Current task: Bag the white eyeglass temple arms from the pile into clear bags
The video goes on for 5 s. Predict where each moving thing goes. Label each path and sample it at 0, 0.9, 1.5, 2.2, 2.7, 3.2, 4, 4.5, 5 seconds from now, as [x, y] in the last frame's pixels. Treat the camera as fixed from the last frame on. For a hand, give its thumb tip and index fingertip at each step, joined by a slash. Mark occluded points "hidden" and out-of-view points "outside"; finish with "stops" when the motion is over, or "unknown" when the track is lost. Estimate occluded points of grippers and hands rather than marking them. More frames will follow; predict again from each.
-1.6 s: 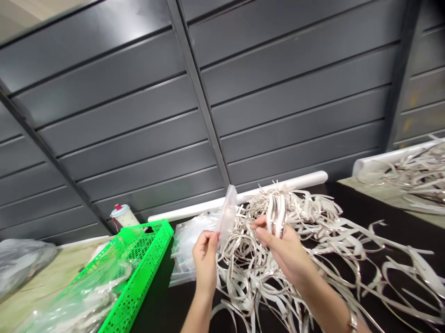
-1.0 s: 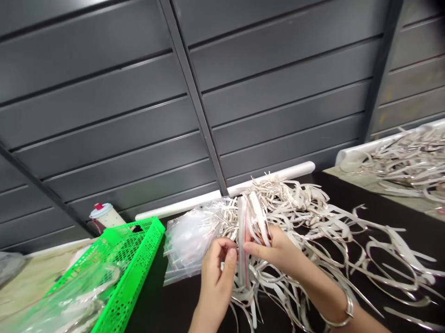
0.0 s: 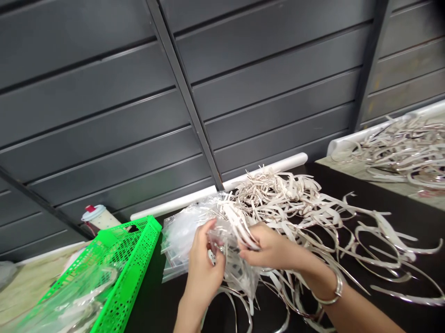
clear zip bag: [235, 264] [232, 247] [215, 234] [211, 231] [218, 233] [243, 261] [227, 248] [213, 234] [230, 241]
bundle of white temple arms: [240, 227] [272, 234] [243, 256] [245, 235] [242, 256] [238, 256] [229, 255] [220, 244] [230, 245]
left hand: [217, 246]/[216, 222] [213, 239]/[215, 237] [211, 256]/[214, 248] [216, 257]/[222, 247] [239, 270]/[247, 249] [252, 275]/[263, 256] [198, 237]/[196, 247] [191, 232]/[190, 238] [215, 238]/[212, 245]
right hand: [246, 252]/[257, 256] [272, 215]/[266, 221] [223, 291]/[225, 287] [220, 258]/[210, 243] [223, 251]/[210, 242] unknown

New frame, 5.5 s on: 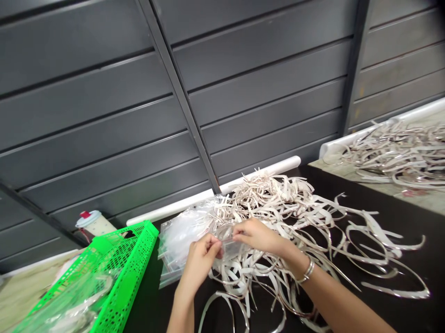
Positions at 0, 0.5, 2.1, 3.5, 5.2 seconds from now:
clear zip bag: [228, 246] [223, 233] outside hidden hidden
bundle of white temple arms: [228, 252] [225, 237] outside hidden hidden
left hand: [220, 242]/[221, 251] [205, 231]/[203, 234] [125, 251]/[109, 241] [202, 231]/[208, 226] [188, 242]/[195, 236]
right hand: [234, 237]/[236, 245] [237, 230]/[238, 232] [264, 202]/[262, 205] unknown

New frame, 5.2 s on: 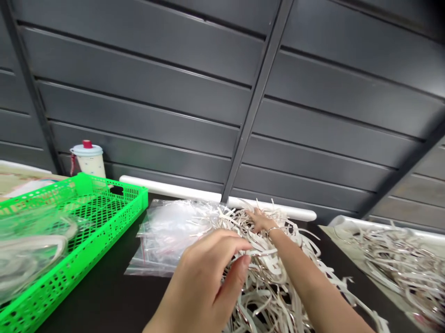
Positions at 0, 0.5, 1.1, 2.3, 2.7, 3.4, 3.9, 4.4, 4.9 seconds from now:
bundle of white temple arms: hidden hidden hidden hidden hidden [291, 251] [262, 262] [260, 259] [260, 248]
pile of white temple arms: hidden [275, 267] [284, 286] [292, 290] [283, 286] [291, 293] stops
left hand: [242, 257]/[254, 255] [242, 262]/[253, 259] [266, 280]/[274, 275] [265, 267]/[268, 269] [269, 268]/[271, 271] [283, 275]/[281, 275] [266, 250]/[263, 264] [267, 252]/[265, 269] [271, 255]/[267, 259]

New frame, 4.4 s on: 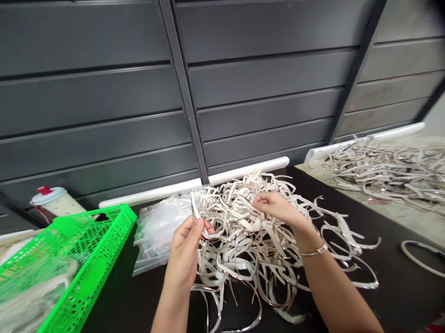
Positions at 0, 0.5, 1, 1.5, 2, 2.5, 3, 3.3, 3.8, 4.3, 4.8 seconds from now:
bundle of white temple arms: [202, 225] [204, 216] [207, 218] [179, 213] [175, 214] [190, 212] [196, 207] [193, 208] [190, 207] [176, 208] [166, 212]
tangled white temple arms: hidden hidden hidden hidden hidden hidden hidden hidden [272, 179] [243, 165] [245, 183]
left hand: [204, 217]/[210, 230] [211, 218]/[216, 221] [206, 219]/[210, 213] [181, 217]/[189, 221] [174, 215]/[184, 218] [188, 215]/[202, 219] [202, 218]/[210, 223] [198, 219]/[205, 224] [197, 219]/[202, 224] [184, 222]/[191, 225] [173, 225]/[182, 228]
right hand: [252, 203]/[256, 210] [256, 190]/[255, 195] [226, 215]/[227, 218] [228, 224]/[230, 228] [239, 208]/[243, 213] [233, 226]/[233, 232] [237, 241]/[228, 225] [245, 236]/[230, 221] [276, 180]/[274, 175] [250, 153]/[245, 153] [252, 172]/[250, 154]

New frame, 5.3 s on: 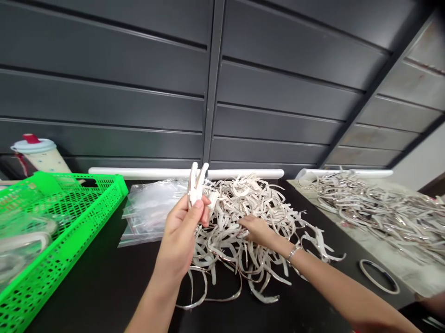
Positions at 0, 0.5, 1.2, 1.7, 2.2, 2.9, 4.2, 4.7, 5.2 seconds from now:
bundle of white temple arms: [197, 186] [193, 185] [201, 186] [192, 184] [190, 180] [226, 199] [225, 219] [225, 221] [236, 201]
left hand: [203, 200]/[209, 206] [199, 199]/[205, 205] [205, 203]/[213, 209] [198, 198]/[203, 202] [197, 194]/[201, 200] [228, 205]/[229, 205] [197, 199]/[201, 199] [198, 201]/[202, 201] [233, 213]/[240, 226]
right hand: [245, 234]/[234, 228] [249, 166]/[250, 161] [269, 256]/[266, 234] [268, 198]/[262, 194] [237, 196]/[234, 195] [233, 229]/[237, 213] [243, 221]/[237, 212] [244, 223]/[240, 223] [244, 216]/[233, 207]

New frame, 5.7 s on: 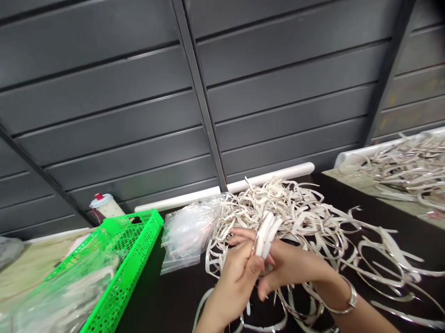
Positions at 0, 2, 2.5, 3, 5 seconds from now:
bundle of white temple arms: [265, 237] [337, 213] [296, 217] [278, 223] [311, 233]
clear zip bag: hidden [205, 219] [245, 229] [251, 251] [242, 243]
left hand: [263, 256]/[279, 268] [192, 214]/[195, 219] [222, 227]/[225, 234] [248, 243]/[244, 254] [227, 237]/[230, 237]
right hand: [257, 304]/[228, 236] [285, 209]/[279, 221] [257, 220]/[279, 244] [246, 244]/[252, 252] [263, 234]/[260, 229]

